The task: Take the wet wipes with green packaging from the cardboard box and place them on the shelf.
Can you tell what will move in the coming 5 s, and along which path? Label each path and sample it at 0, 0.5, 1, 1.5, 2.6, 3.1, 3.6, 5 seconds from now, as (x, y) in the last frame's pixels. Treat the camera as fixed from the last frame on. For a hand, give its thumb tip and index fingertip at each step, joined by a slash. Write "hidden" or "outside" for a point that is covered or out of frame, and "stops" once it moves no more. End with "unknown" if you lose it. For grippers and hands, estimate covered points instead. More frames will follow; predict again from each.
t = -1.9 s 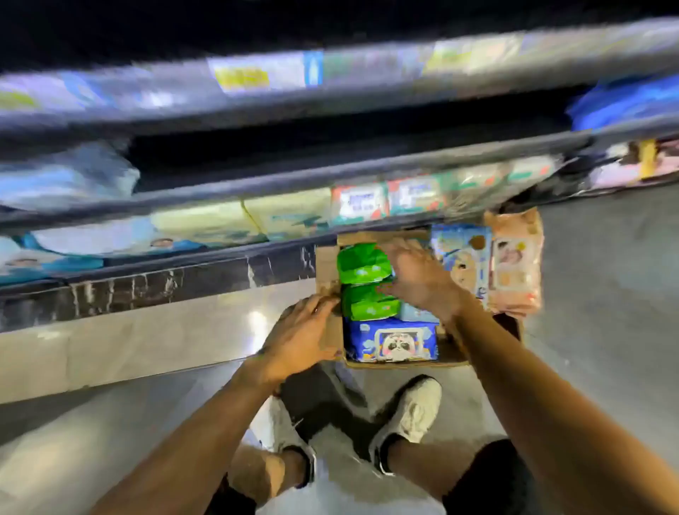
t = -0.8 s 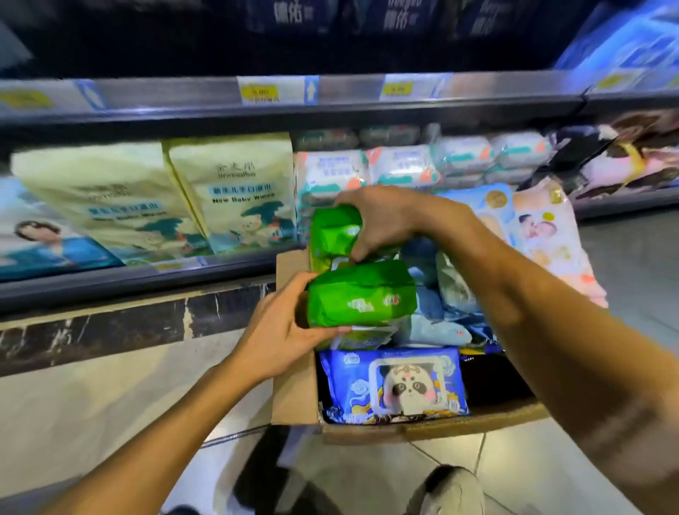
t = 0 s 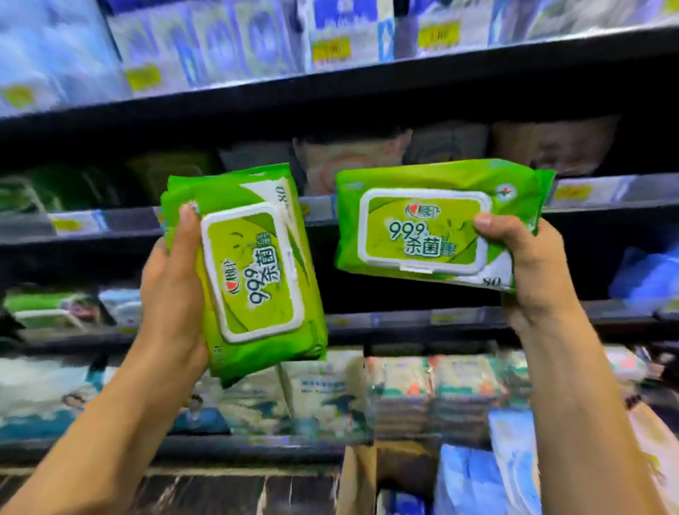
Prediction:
green wet wipes pack: (440, 223) hidden hidden hidden hidden hidden hidden (195, 170)

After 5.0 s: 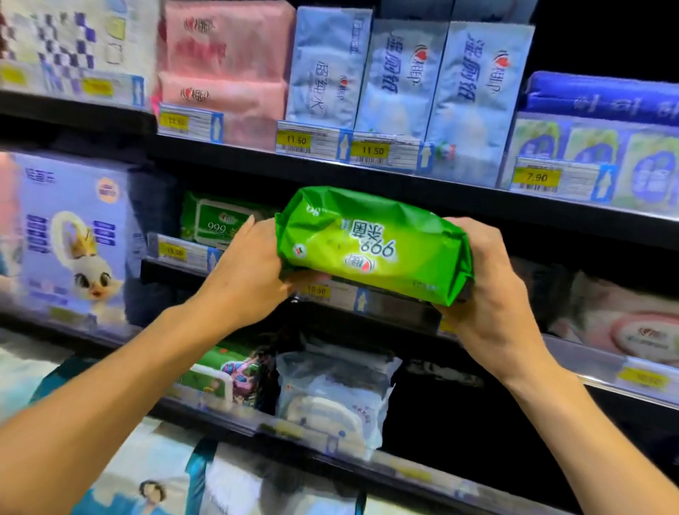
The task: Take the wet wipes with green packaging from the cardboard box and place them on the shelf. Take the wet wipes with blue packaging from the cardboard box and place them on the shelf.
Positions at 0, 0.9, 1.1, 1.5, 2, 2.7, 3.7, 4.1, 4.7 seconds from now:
green wet wipes pack: (373, 244) (361, 267) (352, 273) (342, 240) (342, 240) hidden hidden hidden hidden
left hand: (334, 268)/(339, 236) (337, 261)/(341, 214) (339, 260)/(333, 216) (472, 373)/(446, 312) outside outside outside outside outside
right hand: (415, 288)/(418, 236) (422, 268)/(420, 235) (430, 274)/(431, 238) (551, 411)/(540, 351) outside outside outside unknown

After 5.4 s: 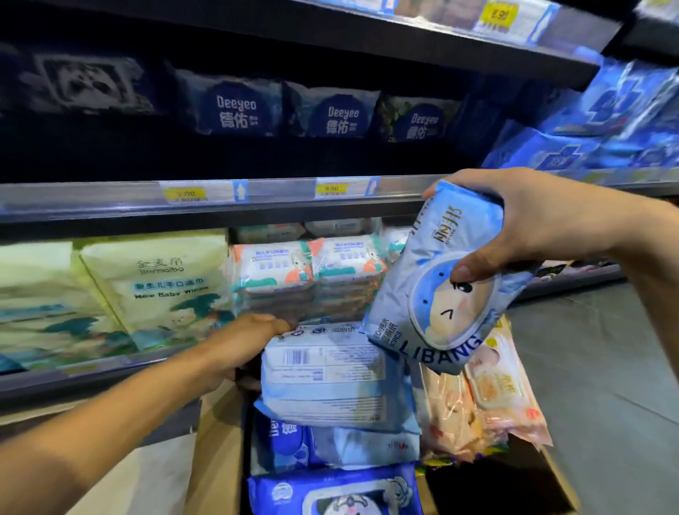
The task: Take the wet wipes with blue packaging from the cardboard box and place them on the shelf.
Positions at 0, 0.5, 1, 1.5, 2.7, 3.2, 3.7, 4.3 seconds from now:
blue LIBANG cartoon wipes pack: (448, 278) (471, 237) (426, 280) (491, 236) (406, 301) hidden hidden outside
blue LIBANG cartoon wipes pack: (334, 377) (346, 345) (342, 359) (307, 392) (306, 418) hidden hidden outside
left hand: (300, 324)/(292, 348) (310, 377)/(301, 369) (322, 352)/(294, 322) (313, 346)/(347, 306) (274, 453)/(305, 401) unknown
right hand: (457, 284)/(434, 220) (495, 235)/(457, 159) (433, 282)/(418, 224) (521, 241)/(482, 158) (411, 300)/(400, 245) unknown

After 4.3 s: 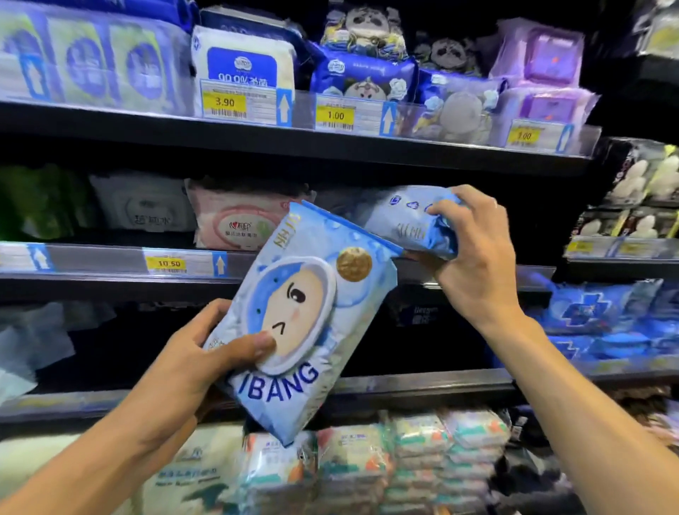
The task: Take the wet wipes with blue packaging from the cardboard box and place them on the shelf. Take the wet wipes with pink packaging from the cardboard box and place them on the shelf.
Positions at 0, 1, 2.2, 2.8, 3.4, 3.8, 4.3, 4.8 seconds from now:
blue LIBANG cartoon wipes pack: (408, 221) (340, 219) hidden hidden hidden hidden hidden hidden
blue LIBANG cartoon wipes pack: (300, 316) (284, 303) (327, 197) (366, 235) (363, 234) (355, 235) stops
left hand: (276, 365)/(274, 316) (244, 346)/(258, 287) (298, 241)/(270, 187) (342, 246)/(344, 195) (328, 231)/(345, 196) (349, 286)/(358, 221) (371, 505)/(398, 427) outside/(417, 509)
right hand: (416, 250)/(437, 207) (364, 222)/(376, 207) (352, 235)/(377, 191) (393, 250)/(405, 206) (378, 244)/(394, 209) (376, 293)/(380, 232) (428, 457)/(418, 382) outside/(474, 507)

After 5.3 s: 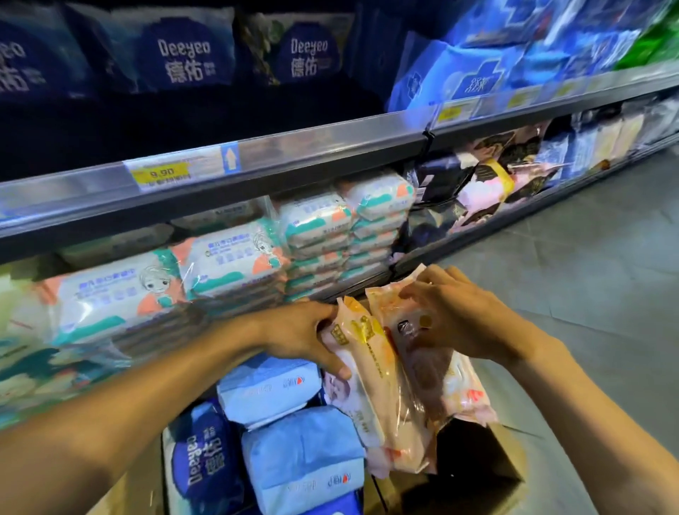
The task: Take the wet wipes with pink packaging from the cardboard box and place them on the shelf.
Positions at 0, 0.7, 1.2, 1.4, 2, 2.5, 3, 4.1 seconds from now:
pink baby wipes pack: (373, 388) (402, 437) (416, 455) (415, 412) hidden hidden hidden outside
pink baby wipes pack: (430, 350) (436, 344) (438, 350) (451, 347) hidden hidden hidden hidden
left hand: (351, 375)/(346, 335) (367, 416)/(389, 364) (375, 446)/(392, 372) (367, 400)/(377, 315) unknown
right hand: (413, 340)/(398, 290) (409, 342)/(430, 318) (401, 340)/(428, 315) (406, 340)/(425, 324) outside unknown

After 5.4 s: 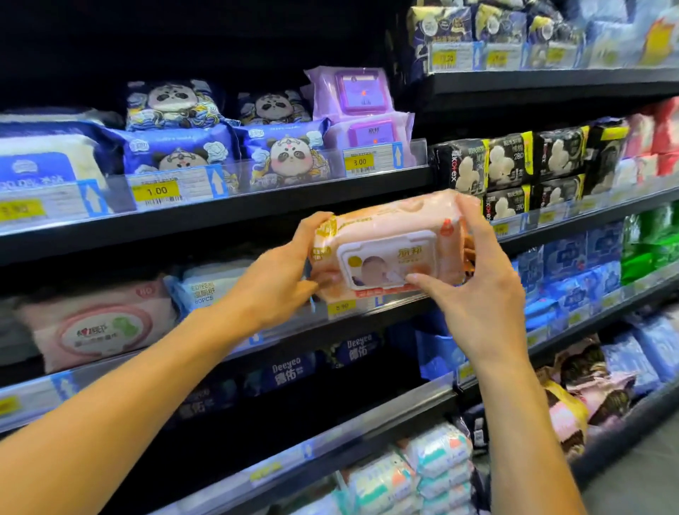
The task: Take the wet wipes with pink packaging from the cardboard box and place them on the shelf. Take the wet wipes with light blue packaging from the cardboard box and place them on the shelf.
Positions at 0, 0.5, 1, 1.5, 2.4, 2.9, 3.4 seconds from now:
pink baby wipes pack: (387, 250) (362, 243) (352, 260) (362, 268) hidden hidden hidden
left hand: (333, 278)/(329, 212) (314, 276)/(311, 231) (330, 288)/(313, 251) (336, 280)/(322, 248) outside outside outside
right hand: (409, 282)/(462, 195) (383, 276)/(408, 219) (383, 274)/(402, 234) (391, 279)/(404, 252) outside outside outside

